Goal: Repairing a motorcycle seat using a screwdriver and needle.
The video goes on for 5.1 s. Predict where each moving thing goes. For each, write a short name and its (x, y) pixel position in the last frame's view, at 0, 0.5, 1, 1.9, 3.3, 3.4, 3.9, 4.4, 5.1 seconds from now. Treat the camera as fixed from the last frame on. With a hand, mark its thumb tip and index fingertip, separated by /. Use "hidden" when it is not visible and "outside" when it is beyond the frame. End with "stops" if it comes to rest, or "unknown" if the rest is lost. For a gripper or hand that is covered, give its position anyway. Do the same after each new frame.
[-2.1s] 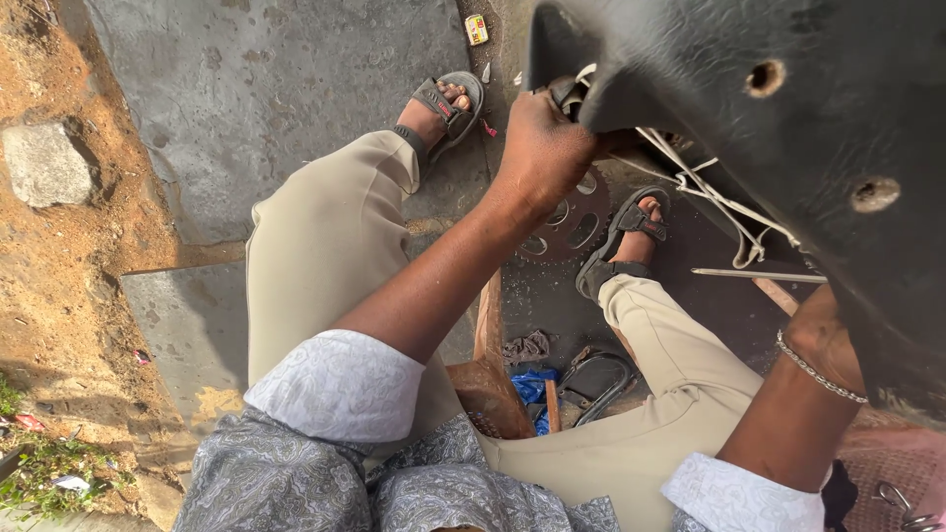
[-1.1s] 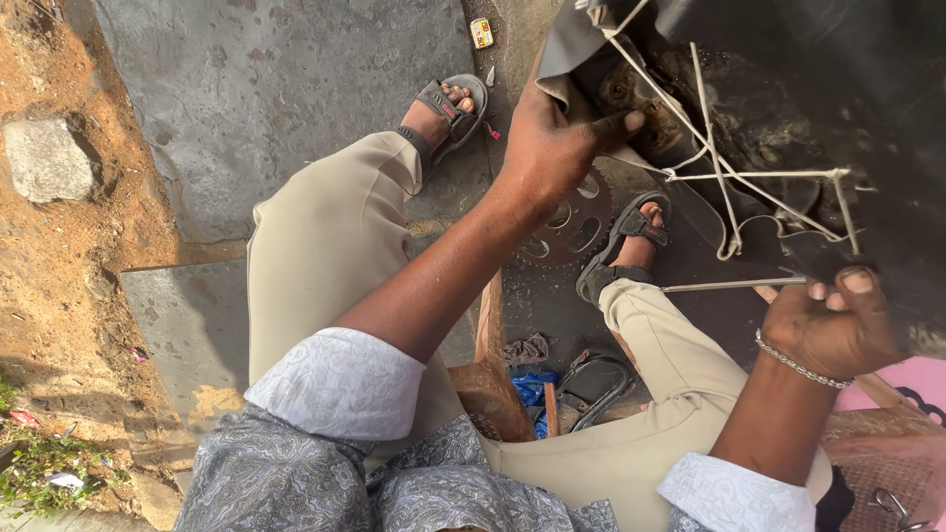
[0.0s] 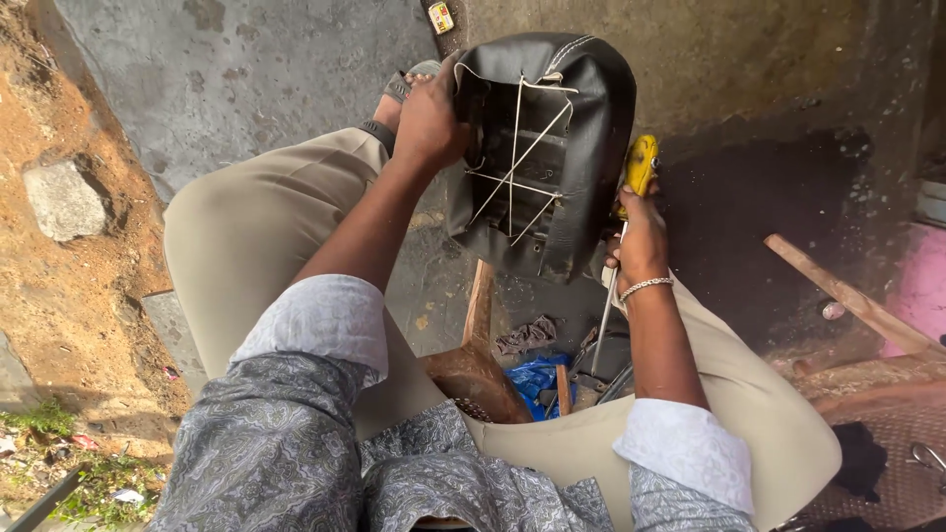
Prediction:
yellow-handled screwdriver: (625, 229) (702, 152) (640, 141) (627, 163) (616, 175) (609, 176) (592, 188) stops
left hand: (464, 114)/(456, 50) (470, 116)/(469, 40) (471, 113)/(469, 35) (464, 112)/(465, 41) (470, 126)/(478, 54) (479, 123)/(483, 58) stops
right hand: (628, 187)/(616, 197) (741, 154)/(751, 146) (652, 143)/(678, 131) (639, 170)/(659, 157) (625, 206)/(627, 176) (626, 211)/(620, 176) (612, 201)/(614, 193) (603, 212)/(610, 185) (600, 216)/(606, 188)

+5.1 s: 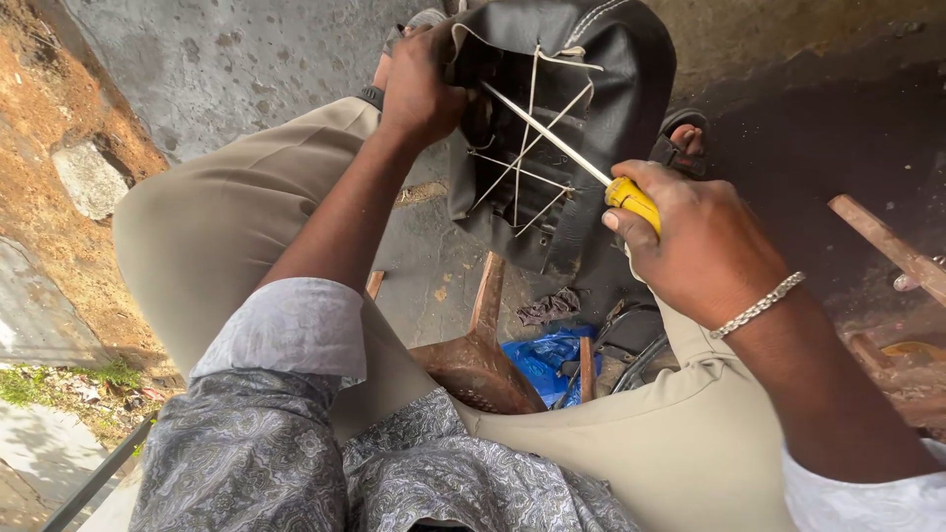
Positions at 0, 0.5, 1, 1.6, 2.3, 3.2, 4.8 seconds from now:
yellow-handled screwdriver: (606, 182) (607, 173) (640, 160) (647, 156) (558, 202) (613, 10) (555, 5)
left hand: (473, 88)/(474, 27) (460, 71)/(463, 39) (461, 73)/(461, 40) (461, 76)/(463, 37) (475, 70)/(473, 48) (486, 64)/(481, 26) (507, 73)/(478, 7)
right hand: (610, 214)/(620, 176) (605, 208)/(616, 156) (658, 188)/(657, 149) (667, 175)/(665, 139) (560, 245)/(580, 194) (688, 36)/outside outside

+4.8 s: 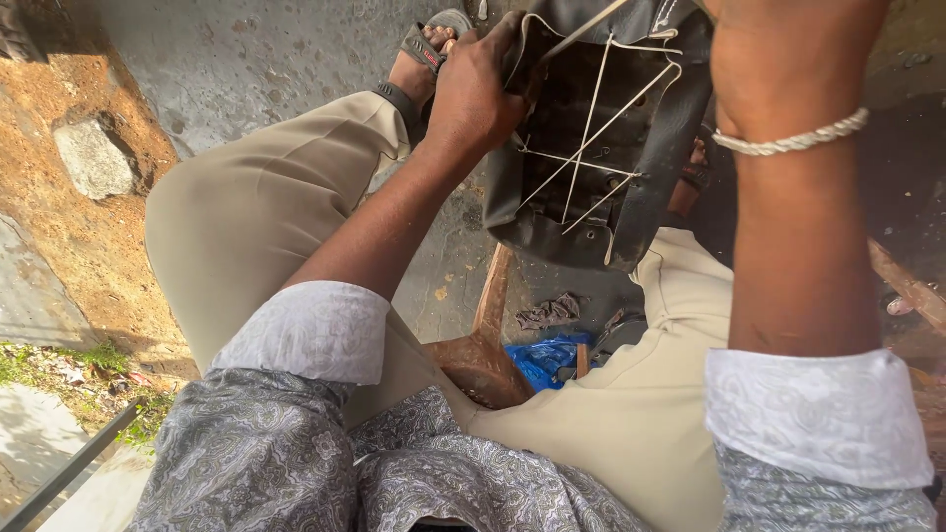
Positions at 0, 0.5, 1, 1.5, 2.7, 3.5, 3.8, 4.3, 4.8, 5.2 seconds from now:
black motorcycle seat with white lacing: (597, 124) (602, 127) (595, 129) (589, 128) (595, 123) (564, 213) (620, 120) (635, 109) (633, 101) (600, 138)
yellow-handled screwdriver: (609, 12) (724, 139) (594, 222) (529, 241) (591, 220) (496, 12) (350, 135) outside (331, 145) outside
left hand: (536, 76)/(513, 8) (517, 81)/(516, 19) (505, 82)/(506, 22) (507, 78)/(494, 43) (503, 82)/(497, 50) (524, 82)/(516, 53) (529, 84)/(516, 50) (539, 83)/(514, 50) (528, 102)/(510, 64) (531, 95)/(516, 61)
right hand: outside/(746, 14) (810, 122)/(785, 105) (595, 232)/(569, 248) (507, 270)/(519, 261) (585, 248)/(586, 232) (509, 71)/outside (364, 128)/(300, 84) (439, 10)/outside (395, 118)/(391, 38) outside

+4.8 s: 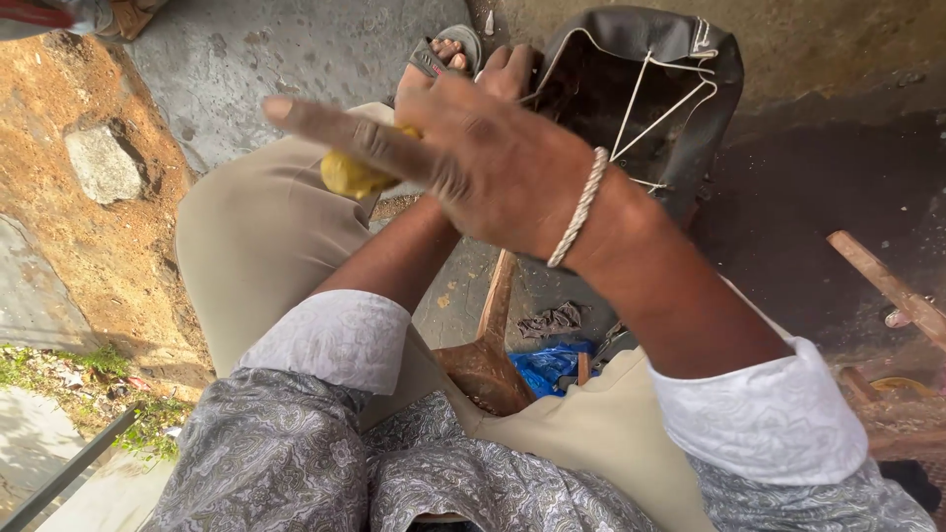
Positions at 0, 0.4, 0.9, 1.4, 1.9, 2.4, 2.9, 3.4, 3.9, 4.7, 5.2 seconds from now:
black motorcycle seat with white lacing: (633, 126) (600, 159) (558, 190) (586, 188) (563, 194) (598, 155) (630, 131) (614, 138) (609, 138) (612, 143) (586, 158)
yellow-handled screwdriver: (362, 168) (650, 19) (643, 51) (627, 56) (584, 20) (632, 25) (592, 152) (590, 121) (590, 128) (594, 133) (620, 128)
left hand: (533, 123)/(516, 86) (535, 115)/(522, 83) (544, 85)/(516, 68) (540, 97)/(531, 69) (543, 101)/(527, 60) (547, 111)/(534, 61) (544, 94)/(533, 59) (541, 94)/(531, 61) (536, 99)/(531, 70) (542, 114)/(533, 81) (536, 110)/(524, 77)
right hand: (421, 143)/(426, 75) (650, 21)/(632, 42) (598, 57)/(598, 48) (575, 110)/(633, 31) (557, 23)/(555, 20) outside/(672, 39) (562, 125)/(572, 110) (575, 94)/(581, 97) (574, 93)/(580, 82) (583, 102)/(603, 106) (584, 97)/(594, 92)

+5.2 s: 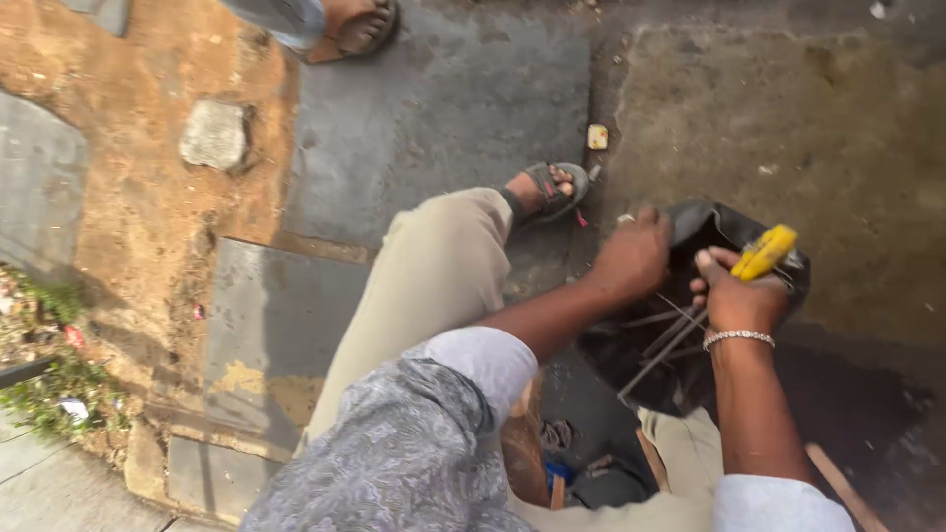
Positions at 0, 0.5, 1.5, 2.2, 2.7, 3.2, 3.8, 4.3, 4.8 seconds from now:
black motorcycle seat with white lacing: (687, 303) (694, 294) (697, 297) (700, 289) (705, 289) (705, 286) (699, 290) stops
yellow-handled screwdriver: (724, 293) (907, 410) (939, 452) (707, 326) (707, 330) (704, 332) (719, 339) stops
left hand: (662, 253)/(662, 228) (655, 246)/(661, 218) (655, 241)/(665, 214) (667, 234)/(652, 219) (660, 225)/(643, 216) (667, 224)/(650, 209) (649, 229)/(640, 204) (631, 240)/(646, 205) (630, 226)/(637, 209)
right hand: (705, 261)/(711, 260) (886, 368)/(891, 335) outside (699, 332)/(745, 320) (703, 352)/(749, 332) (703, 348)/(750, 325) (712, 347)/(742, 326) (714, 347)/(745, 326) (717, 349)/(752, 324)

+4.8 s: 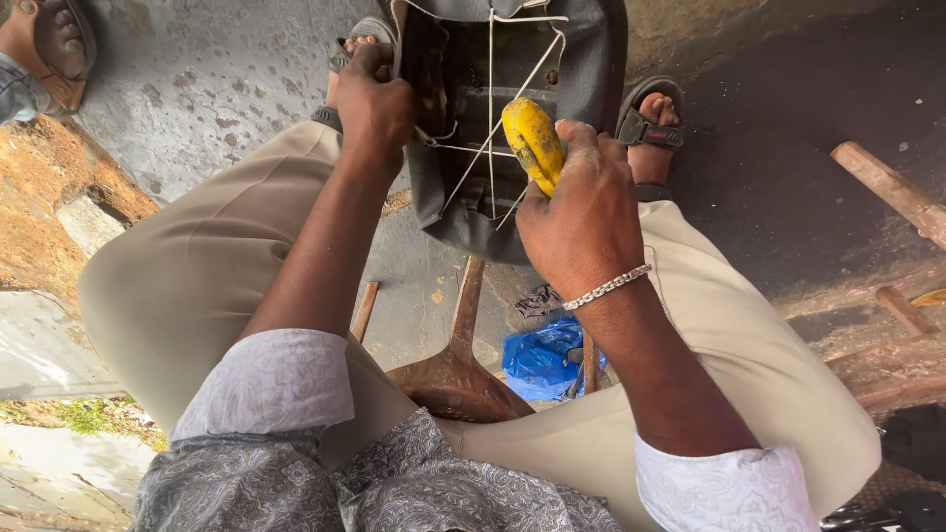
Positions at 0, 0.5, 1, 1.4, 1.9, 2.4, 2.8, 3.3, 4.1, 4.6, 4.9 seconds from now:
black motorcycle seat with white lacing: (510, 111) (512, 115) (522, 120) (537, 114) (534, 113) (532, 113) (527, 115) (521, 111) (514, 107) (534, 113) (536, 118)
yellow-handled screwdriver: (542, 170) (537, 170) (627, 135) (712, 96) (639, 101) (633, 116) (603, 127) (583, 142) (528, 211) (617, 112) (605, 166)
left hand: (408, 87)/(404, 58) (421, 93)/(419, 54) (441, 90)/(419, 40) (446, 77)/(424, 43) (432, 82)/(424, 55) (430, 83)/(425, 54) (418, 83)/(415, 68) (464, 86)/(408, 58) (437, 86)/(413, 85) (457, 87)/(429, 56) (457, 92)/(429, 64)
right hand: (544, 188)/(570, 122) (539, 192)/(566, 128) (566, 114)/(601, 109) (842, 63)/(746, 76) (719, 38)/(661, 73) (695, 65)/(654, 95) (631, 80)/(602, 104) (589, 99)/(572, 116) (505, 182)/(495, 181) (640, 75)/(654, 70) (659, 148)/(660, 119)

